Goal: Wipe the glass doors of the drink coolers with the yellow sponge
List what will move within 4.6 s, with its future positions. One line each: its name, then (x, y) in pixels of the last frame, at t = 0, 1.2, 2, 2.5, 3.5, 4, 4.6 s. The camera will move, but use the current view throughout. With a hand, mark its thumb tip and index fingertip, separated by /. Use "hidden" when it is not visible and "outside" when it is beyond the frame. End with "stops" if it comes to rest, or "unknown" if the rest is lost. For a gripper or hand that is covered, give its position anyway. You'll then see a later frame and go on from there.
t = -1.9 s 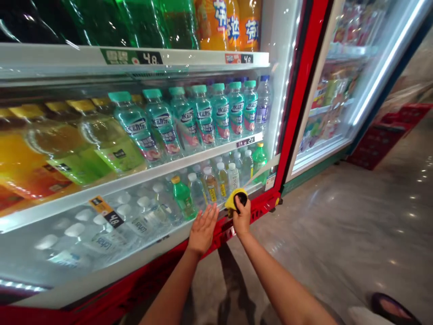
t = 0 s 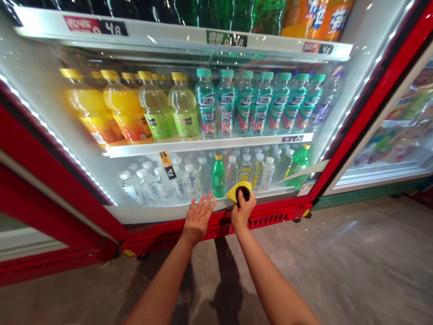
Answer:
yellow and black sponge: (239, 191) (217, 207) (203, 198) (201, 193) (189, 198) (182, 199) (154, 202)
left hand: (207, 216)/(215, 201) (183, 225)/(190, 206) (176, 224)/(182, 202) (173, 225)/(177, 202) (157, 231)/(163, 208) (140, 237)/(148, 211) (125, 239)/(125, 211)
right hand: (239, 204)/(238, 191) (223, 212)/(214, 205) (205, 206)/(204, 207) (202, 204)/(203, 206) (188, 207)/(185, 208) (185, 208)/(178, 207) (160, 209)/(145, 203)

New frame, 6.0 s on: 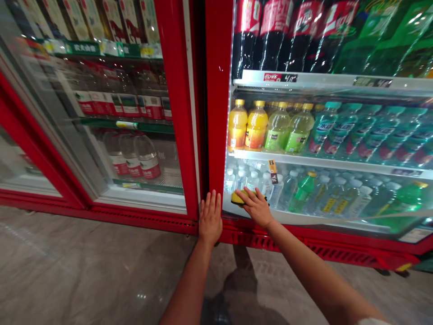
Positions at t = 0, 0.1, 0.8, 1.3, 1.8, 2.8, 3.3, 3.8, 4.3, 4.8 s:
yellow and black sponge: (240, 198) (233, 195) (231, 200) (229, 192) (237, 186) (264, 184) (278, 189) (292, 191) (313, 190) (335, 193)
left hand: (216, 215)/(219, 194) (215, 214)/(218, 193) (214, 213)/(217, 192) (215, 211)/(218, 190) (223, 200)/(224, 178) (248, 197)/(254, 177) (260, 194)/(267, 174) (274, 199)/(284, 180) unknown
right hand: (241, 205)/(233, 198) (235, 203)/(227, 195) (232, 206)/(225, 201) (232, 196)/(225, 191) (240, 193)/(238, 194) (269, 193)/(266, 194) (282, 196)/(276, 196) (298, 197)/(293, 197) (319, 196)/(311, 193) (339, 200)/(330, 193)

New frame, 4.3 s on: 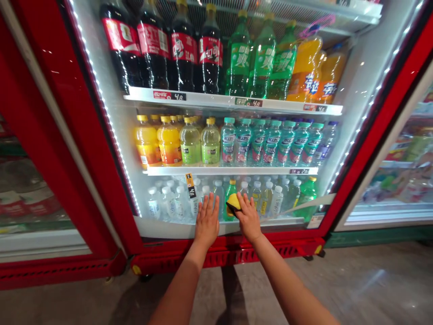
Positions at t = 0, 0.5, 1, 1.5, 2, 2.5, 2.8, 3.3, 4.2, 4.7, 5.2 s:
yellow and black sponge: (234, 204) (254, 203) (268, 196) (279, 193) (287, 195) (304, 193) (322, 195) (323, 198) (333, 168) (321, 162) (311, 167)
right hand: (239, 209)/(232, 208) (257, 210)/(249, 205) (272, 207)/(263, 197) (285, 206)/(277, 191) (294, 207)/(285, 194) (309, 207)/(302, 191) (318, 207)/(318, 190) (325, 208)/(319, 194) (327, 180)/(329, 164) (319, 176)/(318, 161) (309, 181)/(307, 165)

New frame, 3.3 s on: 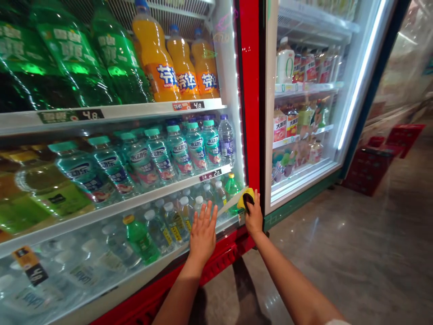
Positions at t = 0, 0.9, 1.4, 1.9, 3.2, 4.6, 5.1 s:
yellow and black sponge: (246, 199) (239, 170) (226, 168) (216, 178) (185, 213) (94, 230) (75, 233)
left hand: (208, 227)/(217, 206) (201, 220)/(208, 198) (193, 220)/(198, 198) (179, 221)/(180, 198) (137, 250)/(120, 229) (60, 293)/(22, 278) (31, 311)/outside
right hand: (250, 209)/(242, 196) (239, 184)/(233, 168) (229, 184)/(220, 169) (220, 193)/(210, 178) (192, 222)/(176, 219) (96, 245)/(80, 239) (86, 250)/(38, 251)

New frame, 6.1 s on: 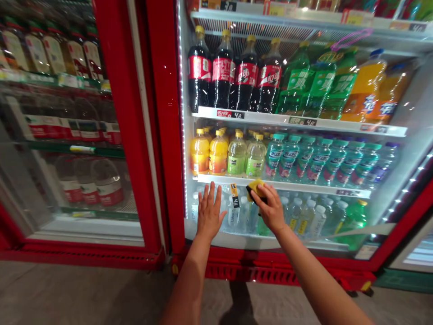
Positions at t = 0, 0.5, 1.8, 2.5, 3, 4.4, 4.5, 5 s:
yellow and black sponge: (255, 190) (240, 194) (188, 199) (186, 189) (188, 172) (259, 162) (265, 175) (289, 163)
left hand: (224, 209)/(220, 186) (210, 208)/(205, 186) (172, 204)/(171, 182) (172, 196)/(167, 175) (173, 188)/(167, 167) (221, 183)/(222, 162) (226, 186)/(227, 164) (239, 187)/(240, 166)
right hand: (259, 200)/(248, 193) (243, 202)/(231, 198) (188, 206)/(183, 204) (185, 197)/(179, 194) (188, 183)/(180, 176) (261, 177)/(250, 166) (263, 186)/(255, 174) (285, 177)/(281, 164)

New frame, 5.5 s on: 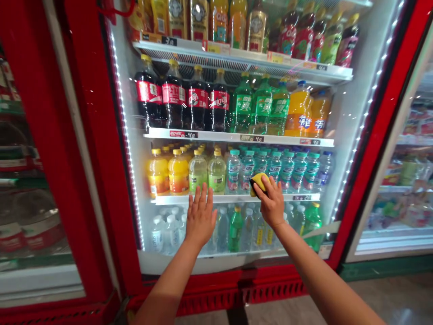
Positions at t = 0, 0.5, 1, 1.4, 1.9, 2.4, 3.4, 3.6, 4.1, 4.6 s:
yellow and black sponge: (258, 183) (259, 174) (268, 180) (269, 189) (280, 196) (306, 196) (340, 190) (344, 179) (348, 166) (351, 156)
left hand: (215, 209)/(212, 189) (229, 209)/(229, 190) (239, 210)/(242, 191) (246, 210)/(257, 194) (264, 210)/(272, 193) (276, 206)/(287, 189) (297, 205)/(311, 188) (301, 204)/(313, 187) (305, 196)/(317, 179) (308, 187)/(317, 168)
right hand: (262, 196)/(252, 187) (263, 189)/(252, 179) (272, 194)/(262, 183) (274, 200)/(266, 188) (287, 205)/(280, 193) (307, 210)/(307, 192) (339, 207)/(343, 186) (343, 196)/(346, 174) (345, 184)/(348, 161) (347, 171)/(347, 152)

